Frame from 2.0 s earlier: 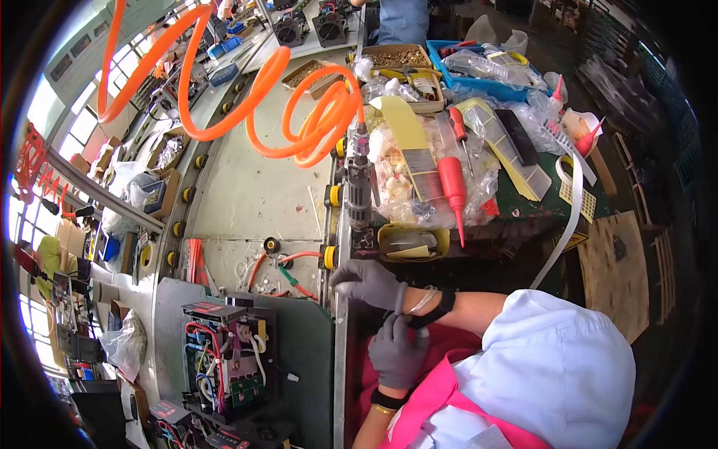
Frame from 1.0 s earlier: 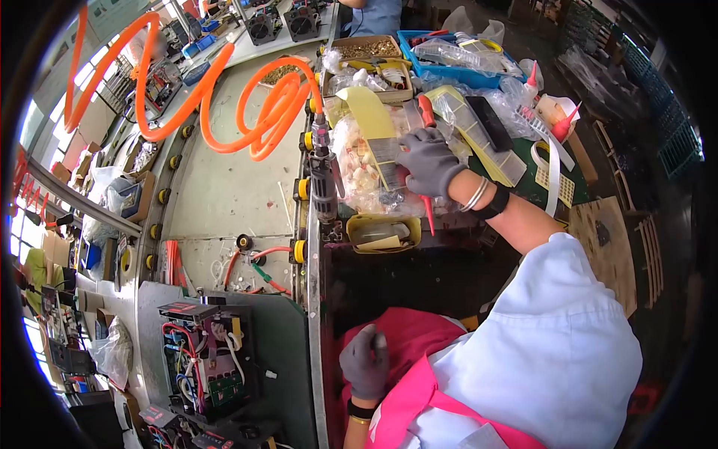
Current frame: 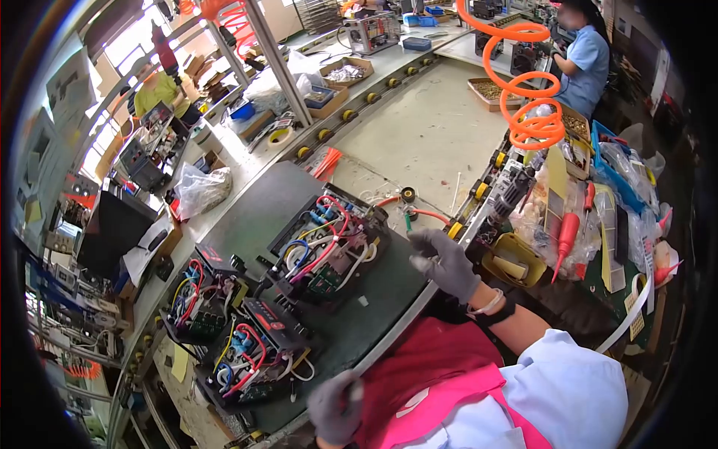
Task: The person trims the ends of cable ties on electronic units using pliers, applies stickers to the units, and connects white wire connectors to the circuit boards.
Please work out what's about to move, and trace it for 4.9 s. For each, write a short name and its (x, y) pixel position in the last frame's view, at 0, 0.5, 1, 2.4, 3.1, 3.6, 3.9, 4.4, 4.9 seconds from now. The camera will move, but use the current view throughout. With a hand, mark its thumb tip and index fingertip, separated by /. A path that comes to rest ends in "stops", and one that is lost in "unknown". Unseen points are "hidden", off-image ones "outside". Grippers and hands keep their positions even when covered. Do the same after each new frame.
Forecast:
purple-handled knife: hidden hidden hidden (492, 256) (417, 263) (422, 260) (463, 275) (432, 319) (460, 302)
small yellow sheet of round stickers: (509, 267) (509, 267) (509, 267) hidden (366, 333) (363, 323) (378, 319) (398, 312) (401, 313)
left hand: (359, 383)/(352, 374) (389, 376)/(387, 366) (415, 370)/(415, 360) (429, 360)/(426, 348) (362, 342)/(354, 343) (360, 333)/(350, 320) (359, 336)/(352, 321) (368, 336)/(367, 312) (397, 344)/(385, 321)
right hand: (415, 261)/(414, 238) (543, 255)/(539, 245) (605, 230)/(603, 226) (504, 266)/(506, 262) (398, 284)/(395, 282) (396, 275)/(398, 268) (405, 273)/(401, 268) (392, 312)/(383, 302) (418, 286)/(411, 275)

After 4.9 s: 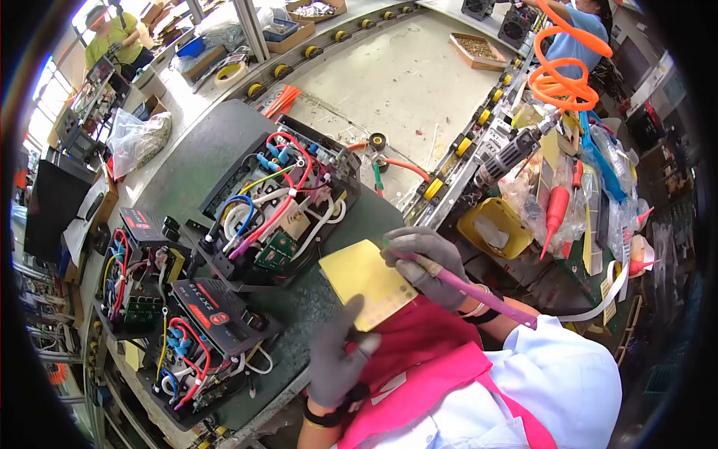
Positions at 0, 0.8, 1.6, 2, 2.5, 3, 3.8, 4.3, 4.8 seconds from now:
purple-handled knife: (458, 283) (476, 284) (455, 313) (453, 312) (457, 311) (456, 310) (478, 216) (288, 152) (226, 148)
small yellow sheet of round stickers: (367, 283) (365, 230) (365, 228) (363, 229) (366, 224) (367, 224) (365, 225) (368, 209) (372, 219)
left hand: (375, 332)/(357, 302) (398, 269)/(385, 247) (374, 271)/(380, 249) (375, 269)/(381, 250) (374, 267)/(381, 251) (375, 267)/(381, 250) (376, 268)/(381, 252) (384, 285)/(367, 258) (384, 284)/(376, 261)
right hand: (402, 260)/(394, 245) (416, 262)/(408, 248) (414, 274)/(397, 260) (412, 272)/(396, 260) (412, 271)/(396, 260) (410, 268)/(394, 256) (415, 232)/(396, 222) (195, 221)/(188, 221) (202, 229)/(195, 232)

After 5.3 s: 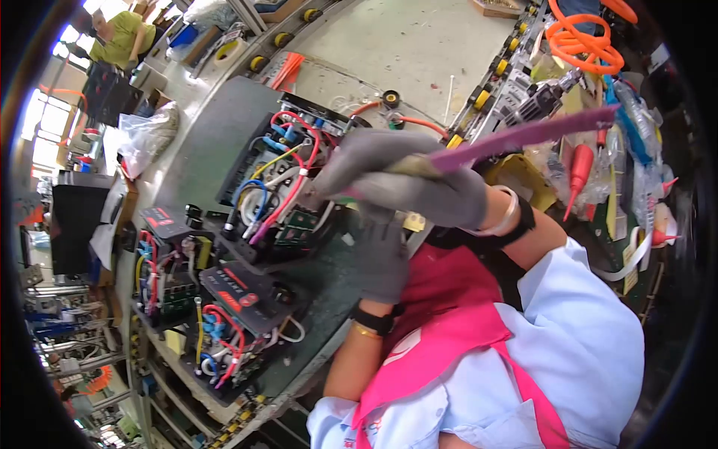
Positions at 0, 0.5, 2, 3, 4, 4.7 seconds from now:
purple-handled knife: (488, 147) (483, 276) (221, 327) (157, 314) (501, 270) (485, 224)
small yellow sheet of round stickers: (413, 220) (392, 193) (391, 196) (394, 193) (393, 198) (388, 199)
right hand: (357, 194)/(332, 190) (436, 245)/(417, 231) (186, 386)/(184, 387) (171, 392)/(181, 389) (449, 246)/(427, 242) (431, 229)/(411, 223)

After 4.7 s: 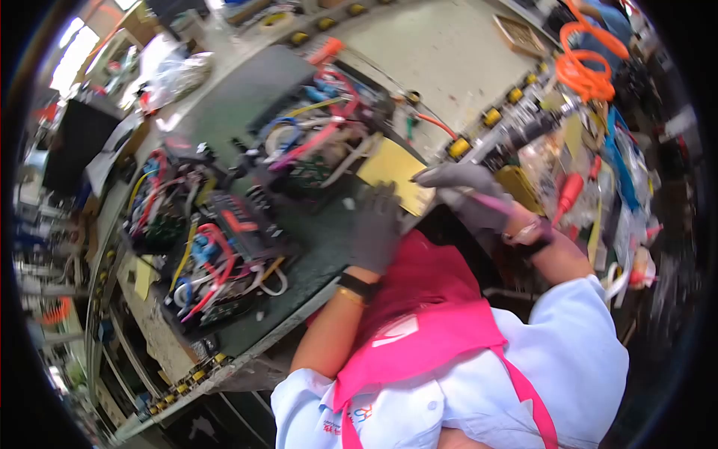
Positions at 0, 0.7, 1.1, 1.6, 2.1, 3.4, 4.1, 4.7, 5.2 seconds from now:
purple-handled knife: (482, 199) (117, 150) (135, 169) (136, 175) (98, 139) (488, 190) (482, 179) stops
small yellow sheet of round stickers: (396, 174) (358, 224) (381, 231) (373, 233) (360, 231) (506, 186) (502, 192) (500, 188) hidden
left hand: (397, 216)/(399, 198) (357, 271)/(356, 248) (361, 263)/(362, 245) (361, 272)/(360, 252) (365, 279)/(358, 248) (406, 280)/(407, 256) (404, 281)/(404, 256) (435, 264)/(436, 243) (498, 191)/(506, 175)
right hand: (435, 196)/(419, 186) (106, 216)/(107, 217) (116, 217)/(117, 215) (119, 222)/(119, 220) (67, 156)/(75, 164) (516, 212)/(514, 210) (508, 213)/(509, 213) (505, 208)/(504, 209) (506, 201)/(505, 202)

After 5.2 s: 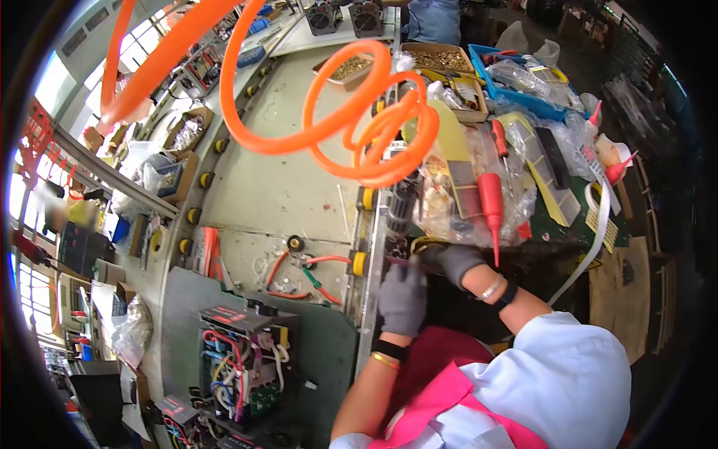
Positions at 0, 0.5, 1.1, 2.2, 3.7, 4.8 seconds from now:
black electronic unit with wires: (241, 440) (241, 440) (241, 440) (241, 440) outside (274, 434)
left hand: (419, 275)/(414, 255) (429, 262)/(421, 257) (434, 301)/(432, 287) outside outside outside
right hand: (438, 261)/(439, 259) (442, 270)/(443, 267) (428, 265)/(429, 259) (291, 317)/(271, 294) (192, 362)/(179, 346) (349, 374)/(330, 348)

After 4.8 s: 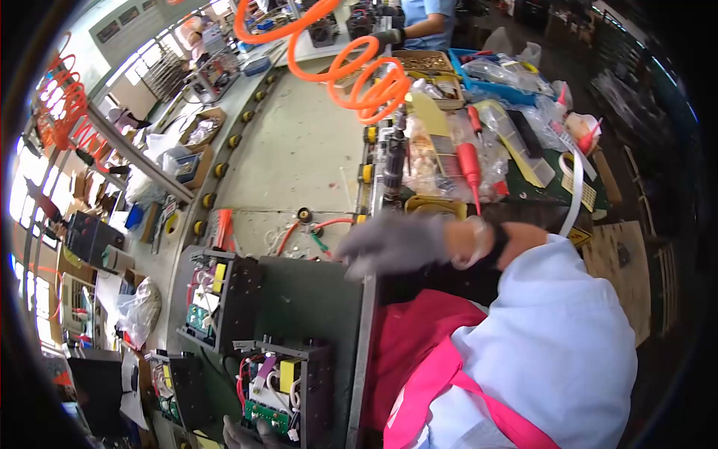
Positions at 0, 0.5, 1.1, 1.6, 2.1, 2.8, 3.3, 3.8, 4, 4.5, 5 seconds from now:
long yellow label backing sheet: (435, 132) (435, 132) (436, 124) (410, 278) (324, 344) (328, 362) (327, 395) (355, 429) (360, 431) (365, 424) (366, 423)
silver rectangular label: hidden hidden hidden hidden (334, 338) (352, 371) (337, 326) (330, 394) (322, 402) (295, 387) (294, 385)
black electronic unit with wires: (280, 393) (280, 383) (258, 375) stops
left hand: (263, 423)/(230, 418) (324, 418)/(273, 404) (292, 381)/(248, 372) (420, 360)/(375, 323) (352, 362)/(336, 346) (372, 373)/(343, 359) (331, 425)/(314, 407) (332, 433)/(330, 403) (313, 433)/(324, 413) (319, 433)/(330, 424) (324, 431)/(332, 423)
right hand: (358, 274)/(341, 257) (448, 179)/(442, 153) (438, 166)/(438, 158) (402, 307)/(401, 302) (341, 344)/(319, 327) (352, 362)/(330, 355) (329, 313)/(331, 314) (323, 391)/(316, 375) (321, 403)/(325, 398) (293, 390)/(295, 384) (293, 388)/(295, 381)

